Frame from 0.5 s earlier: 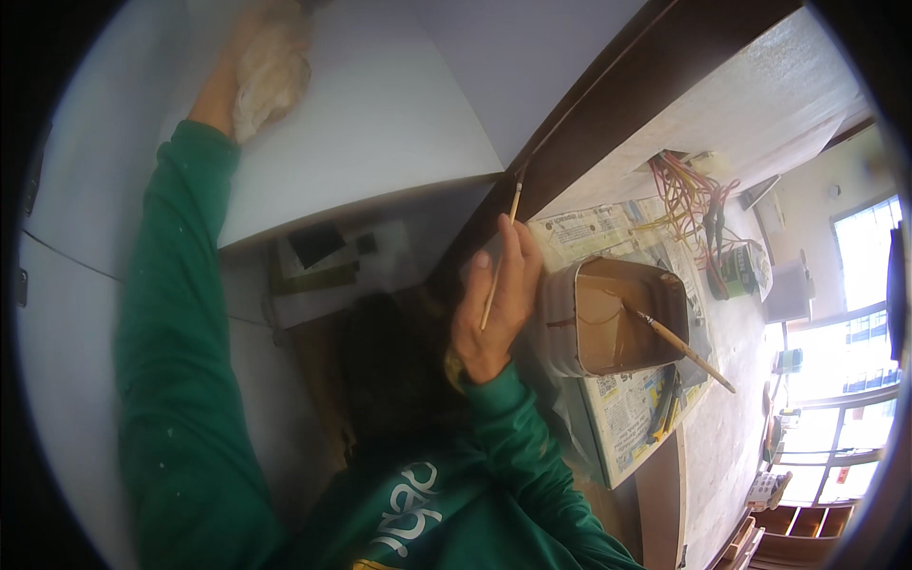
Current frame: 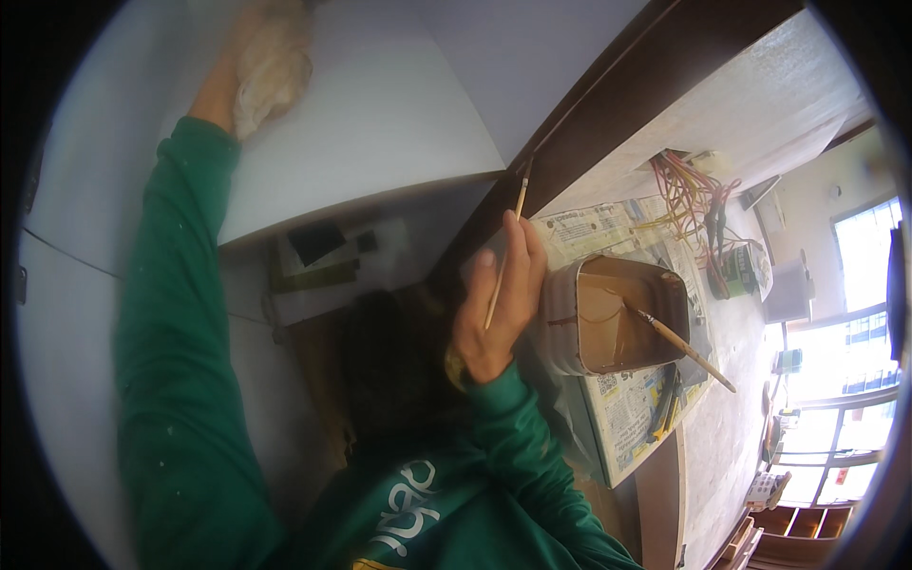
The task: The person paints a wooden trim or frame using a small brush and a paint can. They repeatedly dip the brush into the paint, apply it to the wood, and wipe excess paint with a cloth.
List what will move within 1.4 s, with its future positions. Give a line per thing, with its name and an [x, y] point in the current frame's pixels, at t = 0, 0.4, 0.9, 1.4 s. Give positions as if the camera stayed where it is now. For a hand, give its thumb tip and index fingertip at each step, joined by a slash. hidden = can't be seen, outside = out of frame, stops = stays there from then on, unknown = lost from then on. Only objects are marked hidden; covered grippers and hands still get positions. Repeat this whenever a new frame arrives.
thin wooden paintbrush: [507, 245] [497, 252] [514, 248] [520, 232]
right hand: [489, 252]/[512, 216] [478, 260]/[498, 228] [492, 257]/[519, 217] [503, 238]/[532, 198]

